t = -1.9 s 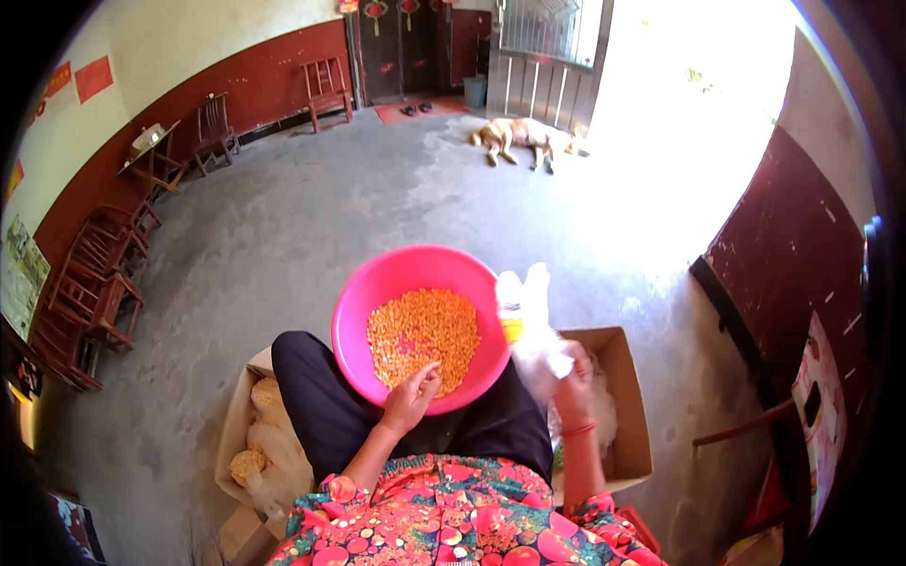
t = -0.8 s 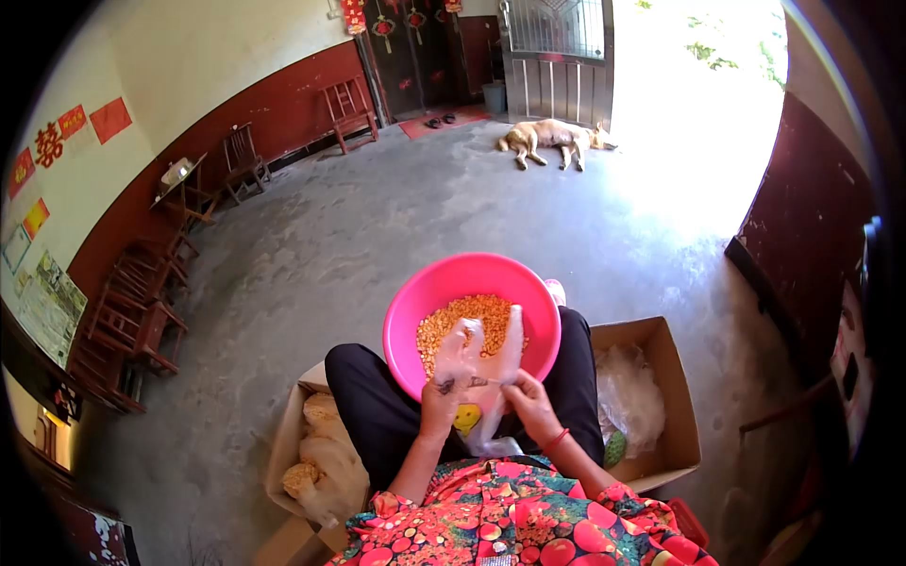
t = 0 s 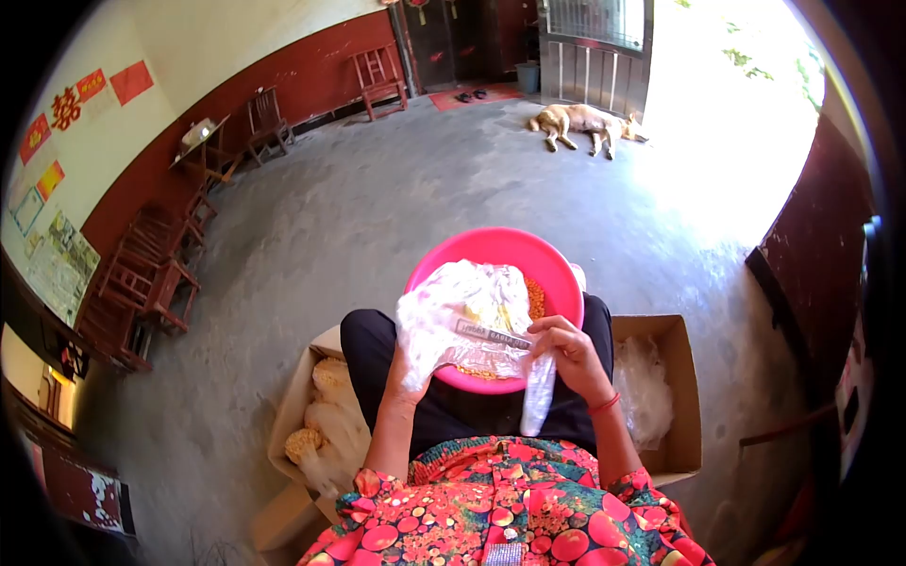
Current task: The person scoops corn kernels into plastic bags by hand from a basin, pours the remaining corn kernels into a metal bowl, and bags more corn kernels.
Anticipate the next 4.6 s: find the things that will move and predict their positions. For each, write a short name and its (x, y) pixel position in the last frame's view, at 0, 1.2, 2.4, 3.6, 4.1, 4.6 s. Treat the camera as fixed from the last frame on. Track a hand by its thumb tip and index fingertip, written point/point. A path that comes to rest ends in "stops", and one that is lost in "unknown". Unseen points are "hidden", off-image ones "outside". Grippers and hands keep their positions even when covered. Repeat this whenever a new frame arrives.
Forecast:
pink plastic basin: (495, 297) (476, 314) (483, 320) (459, 307) (406, 320) (462, 285)
clear plastic bag with yellow smiley face: (474, 320) (480, 346) (483, 331) (487, 359) (480, 372) (451, 364)
left hand: (399, 323)/(430, 308) (424, 347)/(427, 339) (425, 343)/(431, 339) (521, 382)/(532, 376) (511, 387)/(511, 363) (478, 360)/(477, 342)
right hand: (551, 350)/(543, 354) (572, 350)/(577, 330) (584, 247)/(582, 236) (457, 215)/(455, 199) (388, 243)/(388, 229) (491, 188)/(481, 159)

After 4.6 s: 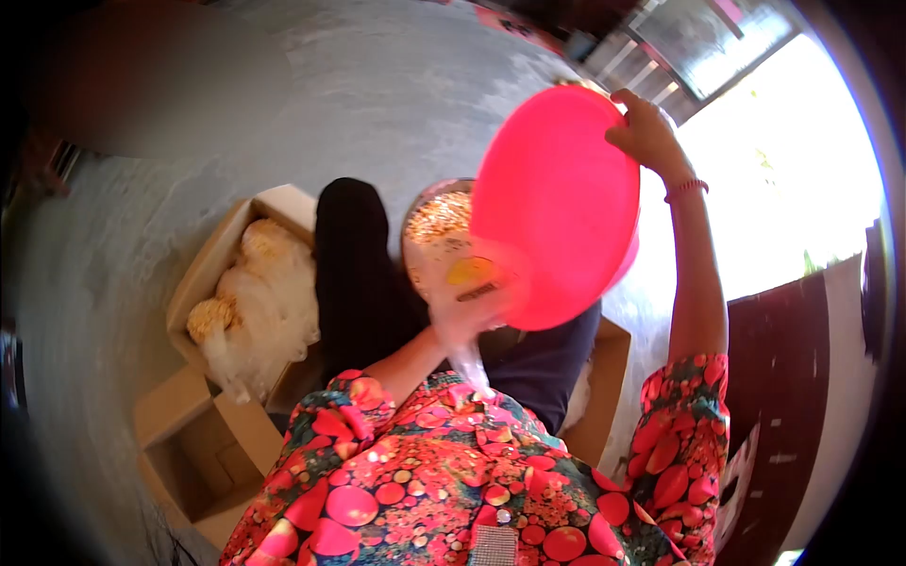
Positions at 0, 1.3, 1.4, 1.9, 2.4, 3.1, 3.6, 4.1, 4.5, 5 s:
pink plastic basin: (555, 207) (652, 457) (640, 469) (614, 478) (613, 483) (623, 483) stops
clear plastic bag with yellow smiley face: (467, 286) (466, 280) (464, 279) (461, 262) (444, 233) (466, 198) (495, 229) (479, 237) (499, 242) (475, 260)
left hand: (505, 295)/(507, 273) (475, 289)/(476, 279) (472, 292)/(473, 282) (468, 280)/(461, 260) (434, 236)/(439, 230) (445, 221)/(464, 215) (446, 245)/(471, 220) (423, 216)/(438, 220) (451, 257)/(460, 242) (438, 233)/(438, 241)
right hand: (617, 129)/(615, 97) (630, 493)/(629, 494) (619, 503)/(617, 504) (600, 503)/(602, 500) (579, 494)/(573, 493) (637, 425)/(637, 421) (508, 267)/(514, 228) (537, 283)/(533, 277) (554, 278)/(550, 271) (497, 317)/(494, 294)

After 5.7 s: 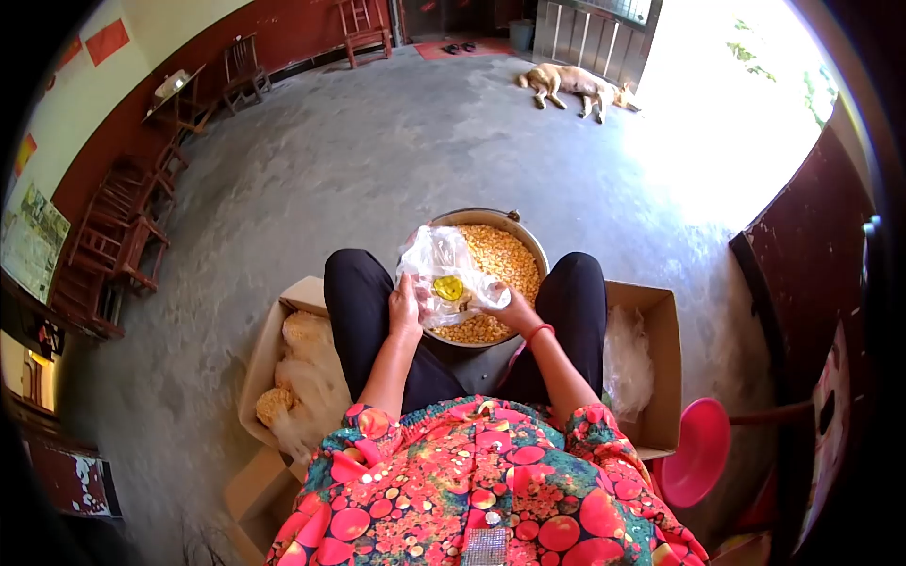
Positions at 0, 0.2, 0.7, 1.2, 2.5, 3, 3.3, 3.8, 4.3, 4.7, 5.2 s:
clear plastic bag with yellow smiley face: (446, 275) (447, 272) (466, 279) (477, 269) (460, 270) (453, 265) (455, 278) (461, 272) (457, 268) (459, 268) (456, 275)
left hand: (404, 272)/(420, 278) (422, 269)/(438, 274) (433, 288)/(421, 273) (439, 279)/(425, 248) (452, 304)/(426, 270) (416, 289)/(405, 257) (434, 303)/(418, 273) (451, 295)/(427, 258) (451, 296)/(445, 275) (468, 308)/(448, 265) (455, 312)/(443, 272)
right hand: (482, 307)/(488, 285) (478, 302)/(489, 273) (471, 294)/(476, 278) (491, 275)/(487, 280) (465, 260)/(465, 253) (473, 261)/(476, 252) (467, 288)/(468, 265) (481, 314)/(480, 313) (505, 288)/(508, 278) (486, 309)/(490, 293) (489, 285)/(484, 290)

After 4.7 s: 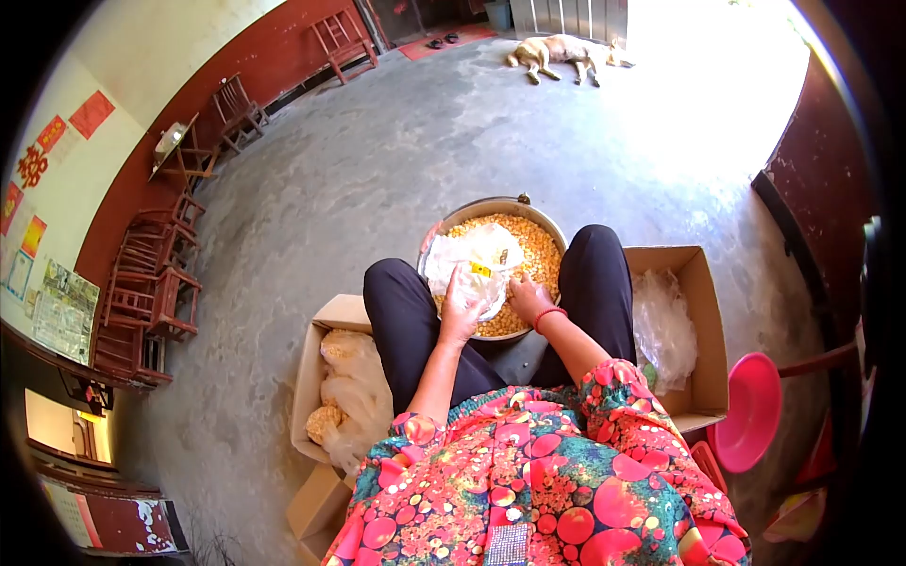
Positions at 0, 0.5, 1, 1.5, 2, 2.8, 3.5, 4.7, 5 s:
left hand: (488, 302)/(461, 263) (478, 307)/(459, 270) (478, 301)/(465, 275) (479, 297)/(463, 270) (485, 304)/(469, 274) (487, 313)/(478, 281) (474, 298)/(457, 271) (485, 306)/(483, 312) (487, 307)/(487, 310)
right hand: (511, 298)/(513, 281) (507, 274)/(503, 281) (477, 259)/(474, 256) (524, 284)/(521, 270) (517, 293)/(518, 286) (493, 281)/(487, 262) (521, 295)/(523, 280) (524, 259)/(519, 263) (481, 264)/(475, 258)

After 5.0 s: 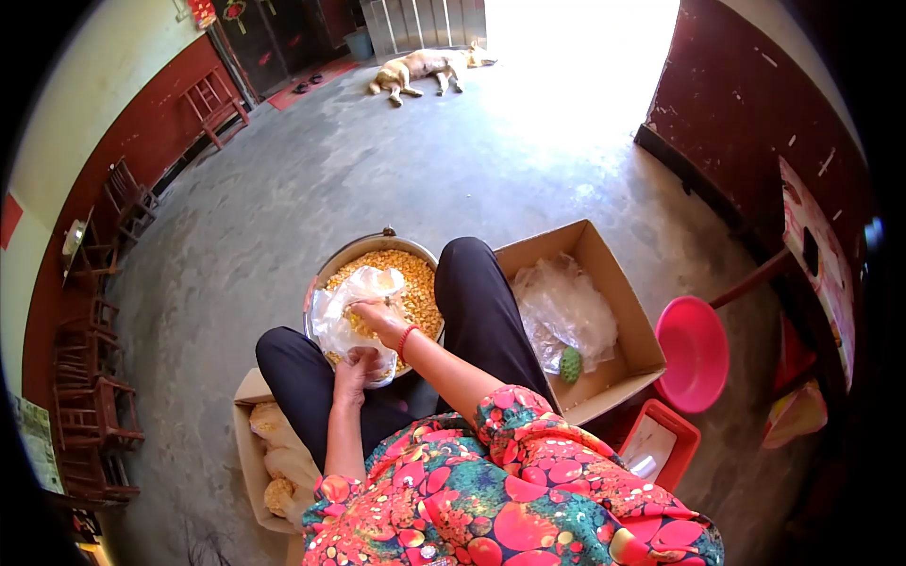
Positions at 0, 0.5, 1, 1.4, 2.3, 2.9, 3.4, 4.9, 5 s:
clear plastic bag with yellow smiley face: (355, 317) (355, 319) (350, 325) (345, 327) (351, 326) (333, 327) (344, 325) stops
left hand: (371, 351)/(373, 353) (360, 351)/(365, 344) (333, 343)/(339, 337) (361, 343)/(353, 331) (347, 346)/(351, 340) (332, 342)/(338, 344) (339, 343)/(343, 343) (346, 342)/(345, 341) (347, 342)/(346, 341)
right hand: (354, 311)/(348, 306) (409, 301)/(403, 300) (418, 323)/(412, 304) (396, 334)/(399, 314) (375, 306)/(376, 311) (303, 362)/(288, 362) unknown

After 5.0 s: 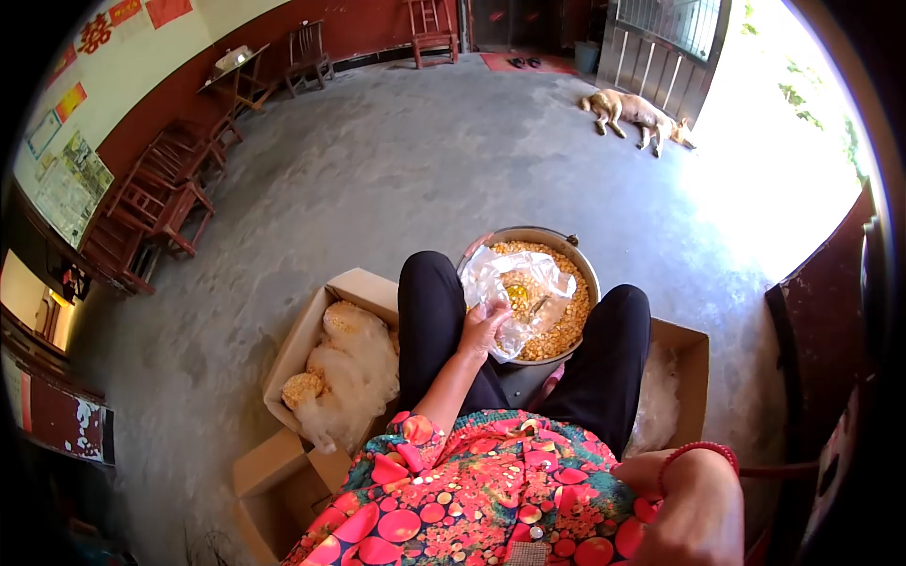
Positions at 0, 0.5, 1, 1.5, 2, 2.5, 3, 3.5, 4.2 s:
clear plastic bag with yellow smiley face: (515, 294) (517, 297) (518, 296) (518, 298) (518, 295) (513, 294) (511, 293) (515, 261) (522, 291)
left hand: (510, 309)/(507, 308) (506, 313)/(496, 296) (506, 314)/(496, 297) (508, 315)/(499, 299) (507, 314)/(498, 298) (500, 310)/(500, 307) (485, 300)/(485, 298) (474, 257)/(456, 231) (508, 312)/(519, 298)

